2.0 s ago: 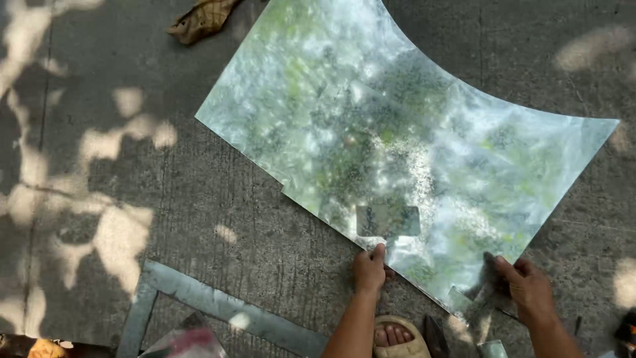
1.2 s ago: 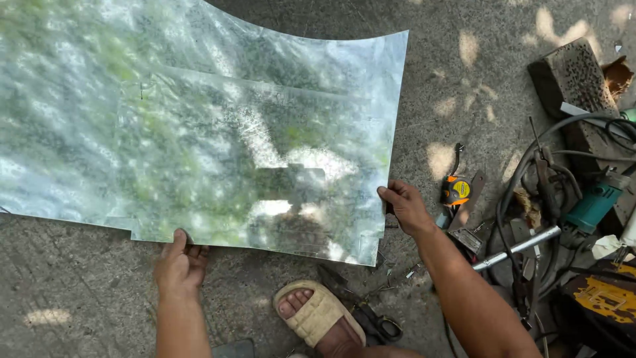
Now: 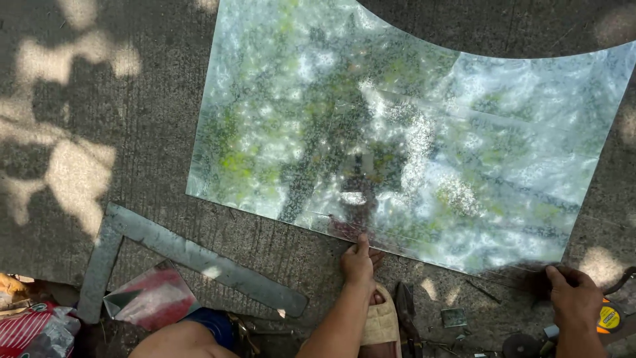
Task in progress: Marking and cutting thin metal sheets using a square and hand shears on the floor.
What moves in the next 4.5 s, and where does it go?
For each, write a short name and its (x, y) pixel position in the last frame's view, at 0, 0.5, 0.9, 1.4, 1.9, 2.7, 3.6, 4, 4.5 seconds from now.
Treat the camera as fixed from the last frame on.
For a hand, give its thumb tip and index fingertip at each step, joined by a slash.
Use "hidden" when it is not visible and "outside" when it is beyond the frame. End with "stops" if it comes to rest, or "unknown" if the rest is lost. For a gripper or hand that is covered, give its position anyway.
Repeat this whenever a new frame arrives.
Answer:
large galvanized sheet with curved edge: (393, 139) (382, 129) (409, 128) (408, 132) (422, 125) (377, 136) (379, 130) stops
small rectangular galvanized sheet: (459, 181) (458, 182) (475, 180) (473, 181) (486, 177) (449, 172) (455, 171) (453, 174) (460, 185)
orange and yellow tape measure: (606, 317) (606, 317) (606, 317) (606, 317) (606, 317) (606, 317) (606, 317) (606, 317) outside
left hand: (362, 238)/(371, 244) (360, 232)/(368, 243) (360, 221)/(369, 232) (362, 224)/(372, 234) (361, 222)/(370, 232) (357, 222)/(358, 234) (377, 251)/(354, 227) (376, 263)/(347, 227) (381, 269)/(354, 237)
right hand: (553, 270)/(562, 276) (581, 267)/(578, 269) (569, 302)/(558, 303) (581, 287)/(589, 287) (544, 269)/(533, 279) (515, 262)/(511, 273) (518, 267)/(512, 276) (552, 278)/(568, 287) (625, 313)/outside

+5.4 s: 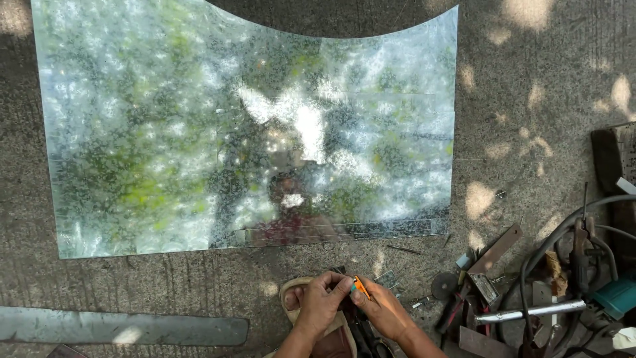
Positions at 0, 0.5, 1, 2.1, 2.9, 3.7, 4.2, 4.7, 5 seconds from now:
orange and yellow tape measure: (360, 288) (369, 290) (397, 320) (394, 328) stops
left hand: (349, 282)/(349, 285) (320, 251)/(325, 251) (310, 239)/(295, 208) (313, 244)/(302, 218) stops
right hand: (355, 291)/(347, 279) (367, 294)/(364, 275) (400, 303)/(398, 302) (391, 301)/(389, 306) (392, 302)/(388, 308) (390, 304)/(388, 311) (391, 302)/(388, 309) (392, 304)/(390, 312) (393, 306)/(392, 314)

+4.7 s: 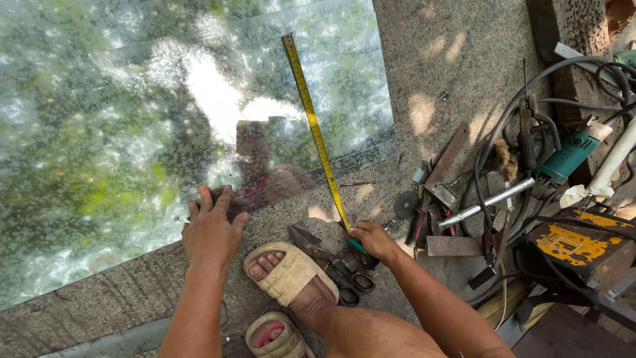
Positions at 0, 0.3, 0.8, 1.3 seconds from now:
left hand: (245, 212)/(226, 189) (246, 212)/(227, 189) (246, 213)/(228, 189) (270, 236)/(246, 209)

